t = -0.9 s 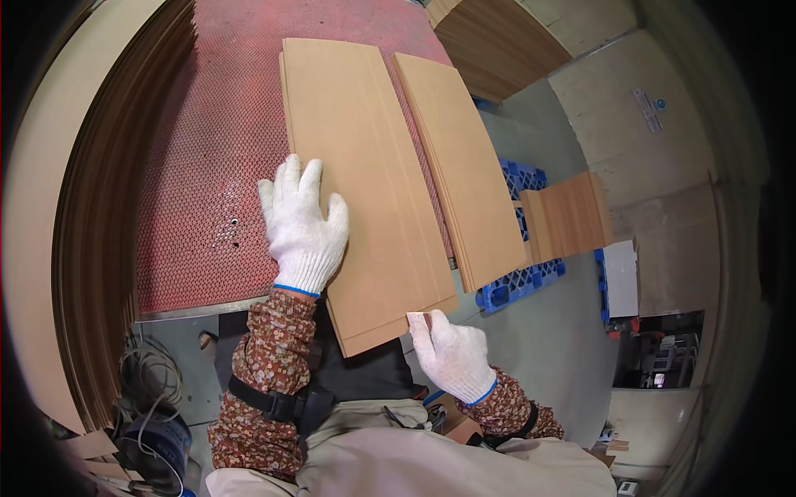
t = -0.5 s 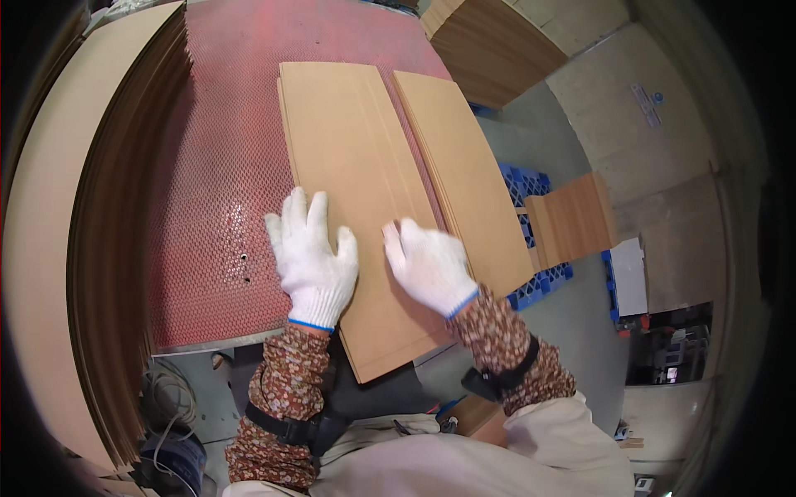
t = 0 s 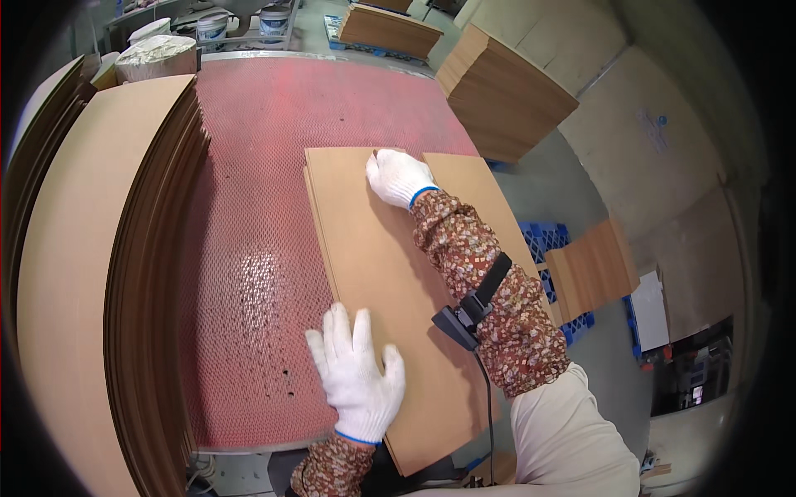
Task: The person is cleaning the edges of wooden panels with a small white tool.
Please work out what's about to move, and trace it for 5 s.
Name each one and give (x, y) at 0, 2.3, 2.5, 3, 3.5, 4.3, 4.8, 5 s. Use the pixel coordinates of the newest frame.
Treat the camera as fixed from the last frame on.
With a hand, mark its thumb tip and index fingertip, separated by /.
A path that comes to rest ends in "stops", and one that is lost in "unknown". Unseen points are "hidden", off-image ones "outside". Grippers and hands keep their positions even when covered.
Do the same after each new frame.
small white sanding block: (376, 155) (451, 434) (445, 423) (386, 232) (351, 136) (379, 217) (436, 390) (444, 419)
left hand: (384, 351)/(362, 313) (379, 325)/(358, 296) (380, 328)/(359, 297) (383, 340)/(360, 306) (388, 355)/(362, 316) (385, 340)/(362, 306) (384, 332)/(362, 301) (379, 328)/(358, 298)
right hand: (372, 163)/(379, 169) (445, 440)/(455, 439) (440, 428)/(453, 429) (379, 237)/(392, 248) (351, 148)/(353, 152) (375, 225)/(386, 233) (428, 399)/(444, 401) (438, 428)/(451, 428)

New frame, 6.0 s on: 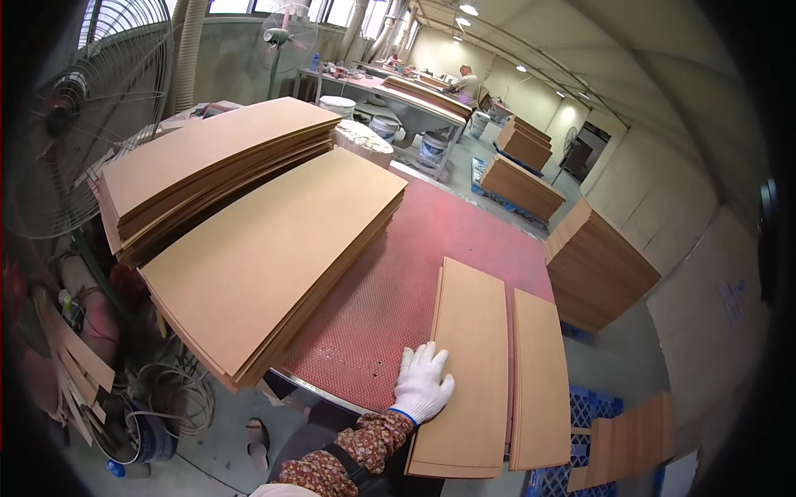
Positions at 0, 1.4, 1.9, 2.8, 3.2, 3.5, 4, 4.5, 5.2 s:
small white sanding block: hidden hidden (451, 463) (440, 472) (459, 389) (466, 311) (473, 268) (470, 262) (464, 308)
left hand: (449, 375)/(442, 354) (447, 380)/(441, 355) (434, 368)/(435, 350) (437, 376)/(442, 359) (438, 381)/(442, 362) (435, 388)/(440, 367) (440, 404)/(445, 375) (440, 409)/(446, 379) (450, 302)/(454, 287)
right hand: (489, 447)/(481, 472) (474, 451)/(467, 477) (452, 458)/(443, 471) (436, 471)/(444, 481) (455, 389)/(461, 402) (461, 312)/(465, 323) (470, 270)/(473, 278) (467, 270)/(470, 274) (461, 306)/(464, 321)

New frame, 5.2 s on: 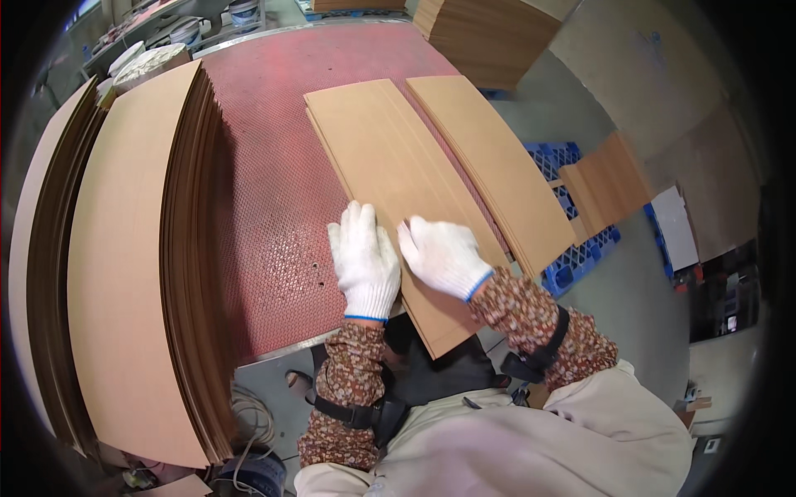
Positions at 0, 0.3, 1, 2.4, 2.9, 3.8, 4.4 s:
small white sanding block: (405, 225) (434, 277) (486, 242) (454, 253) (314, 311) (218, 284) (451, 288)
thin light-brown wooden panel: (397, 195) (397, 195) (425, 190) (386, 188) (205, 222) (167, 215) (175, 212)
left hand: (380, 231)/(369, 207) (379, 208)/(376, 193) (413, 287)/(394, 269) (302, 319)/(313, 314) (170, 390)/(167, 389) (169, 357)/(169, 344) (391, 370)/(376, 346)
right hand: (402, 230)/(418, 240) (429, 280)/(444, 288) (485, 243)/(488, 250) (457, 246)/(444, 224) (304, 306)/(279, 282) (208, 283)/(210, 275) (450, 285)/(446, 297)

